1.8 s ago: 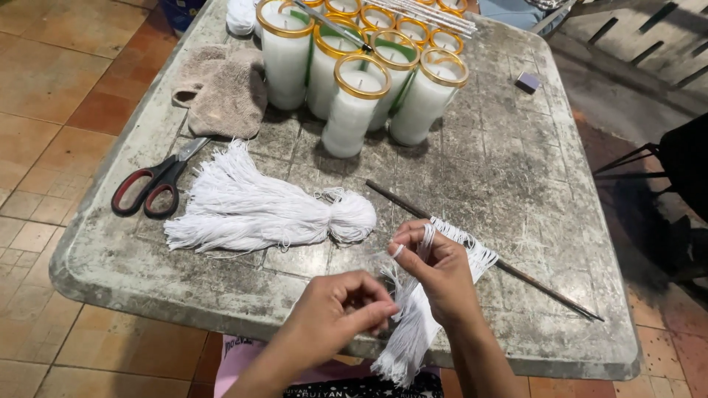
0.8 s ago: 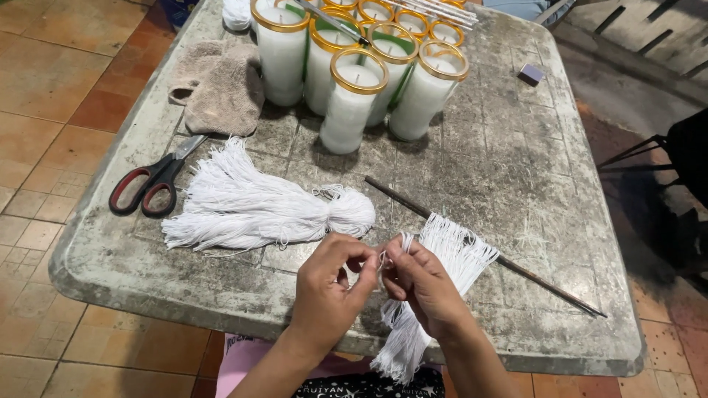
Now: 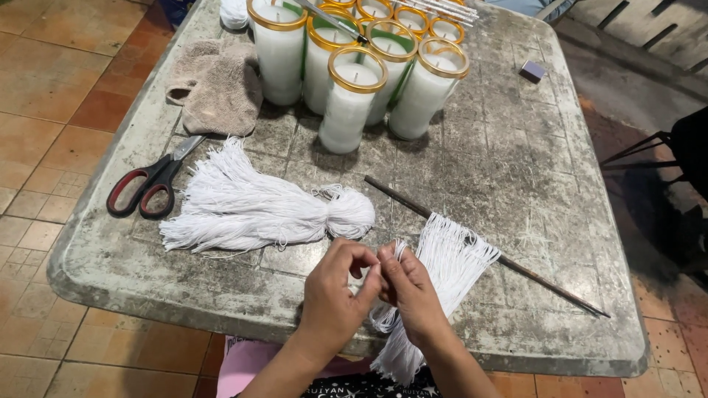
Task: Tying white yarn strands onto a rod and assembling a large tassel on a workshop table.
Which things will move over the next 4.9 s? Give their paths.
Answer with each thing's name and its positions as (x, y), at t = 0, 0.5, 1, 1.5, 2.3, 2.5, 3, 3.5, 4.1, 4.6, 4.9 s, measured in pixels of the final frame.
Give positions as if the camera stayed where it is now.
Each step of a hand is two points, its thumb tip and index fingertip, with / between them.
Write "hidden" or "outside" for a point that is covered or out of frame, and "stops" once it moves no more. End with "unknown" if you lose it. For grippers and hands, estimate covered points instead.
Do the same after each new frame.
small bunch of white yarn strands: (397, 256) (403, 260) (405, 259) (409, 262) (387, 273) (381, 281) (388, 276) (381, 278) (404, 292) (451, 255) (470, 247)
left hand: (379, 268)/(373, 266) (354, 252)/(358, 250) (362, 256)/(363, 259) (353, 249)/(354, 252) (368, 258)/(366, 255) (360, 269)/(373, 256) (340, 251)/(342, 240) (339, 233)/(345, 229) (331, 226)/(339, 211) (392, 255)/(413, 239) (304, 275)/(312, 259)
right hand: (383, 255)/(377, 270) (381, 265)/(380, 271) (389, 265)/(385, 273) (386, 268)/(389, 274) (371, 278)/(374, 285) (375, 257)/(354, 272) (384, 235)/(388, 226) (366, 235)/(367, 232) (420, 300)/(423, 305) (426, 252)/(425, 247) (455, 241)/(460, 232)

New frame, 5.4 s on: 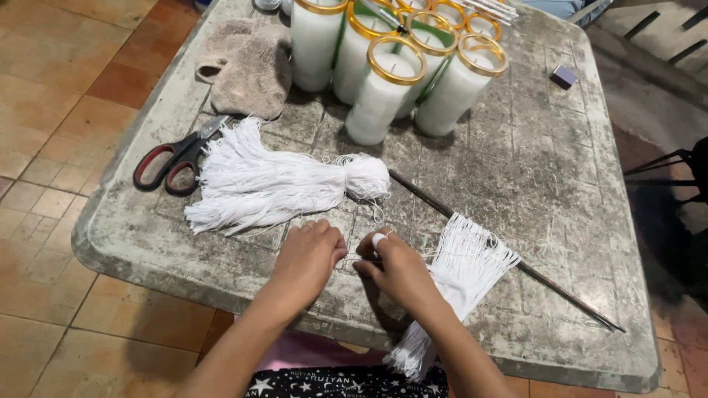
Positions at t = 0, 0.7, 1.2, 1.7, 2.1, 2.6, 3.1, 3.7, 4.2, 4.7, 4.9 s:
small bunch of white yarn strands: (379, 245) (367, 260) (532, 225) (420, 249) (443, 249) (454, 261) (444, 263) (436, 258) (433, 260) (439, 263) (439, 259)
left hand: (342, 257)/(336, 255) (318, 286)/(317, 278) (360, 252)/(372, 266) (373, 261)/(377, 250) (396, 283)/(402, 285) (408, 273)/(410, 260) (408, 266)/(404, 264) (398, 263)/(400, 258) (383, 251)/(381, 254) (378, 248)/(380, 252) (398, 260)/(393, 266)
right hand: (358, 271)/(363, 257) (342, 283)/(343, 268) (484, 204)/(493, 212) (389, 262)/(387, 250) (397, 259)/(394, 254) (416, 273)/(416, 262) (413, 263)/(415, 259) (412, 261)/(407, 265) (412, 259)/(411, 269) (412, 265)/(408, 265) (407, 269)/(399, 254)

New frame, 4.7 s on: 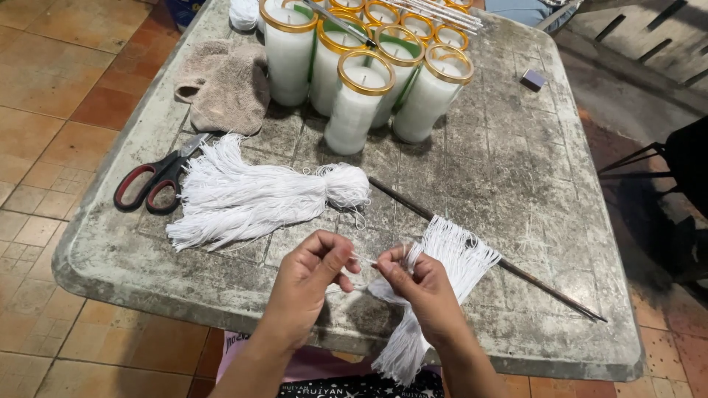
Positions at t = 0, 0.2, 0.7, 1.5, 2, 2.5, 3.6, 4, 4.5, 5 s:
small bunch of white yarn strands: (409, 262) (407, 257) (417, 257) (394, 261) (390, 272) (406, 269) (419, 250) (430, 249) (375, 253) (377, 253)
left hand: (349, 251)/(352, 255) (367, 261)/(363, 268) (373, 286)/(367, 293) (382, 277)/(384, 267) (374, 301)/(363, 287) (360, 315)/(355, 331) (375, 232)/(411, 235) (288, 263)/(292, 248) (310, 282)/(303, 277) (299, 269)/(293, 272)
right hand: (383, 266)/(381, 267) (376, 270)/(369, 256) (383, 265)/(382, 266) (407, 246)/(381, 243) (413, 238)/(406, 245) (454, 210)/(432, 209) (393, 263)/(392, 257) (447, 224)/(460, 229) (330, 281)/(331, 269) (337, 277)/(344, 275)

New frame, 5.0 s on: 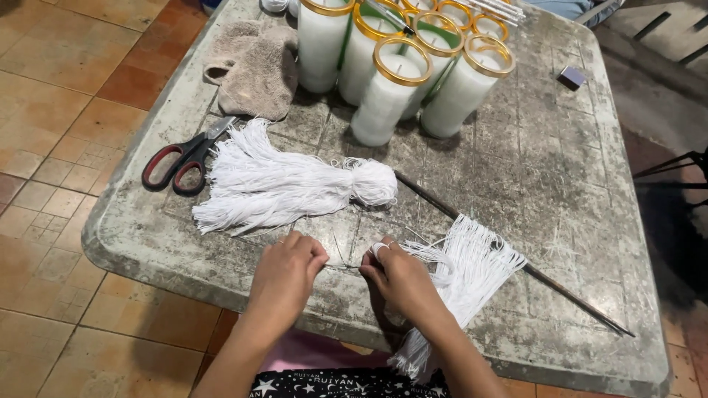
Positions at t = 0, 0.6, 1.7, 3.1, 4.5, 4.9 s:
small bunch of white yarn strands: (406, 252) (410, 247) (397, 251) (435, 247) (429, 258) (420, 264)
left hand: (327, 263)/(320, 265) (336, 247)/(334, 244) (369, 285)/(367, 282) (395, 268)/(400, 257) (393, 270)/(396, 264) (389, 261)/(389, 257)
right hand: (364, 274)/(370, 271) (367, 273)/(374, 265) (378, 261)/(373, 261) (402, 249)/(409, 242) (401, 265)/(403, 249) (394, 274)/(393, 270)

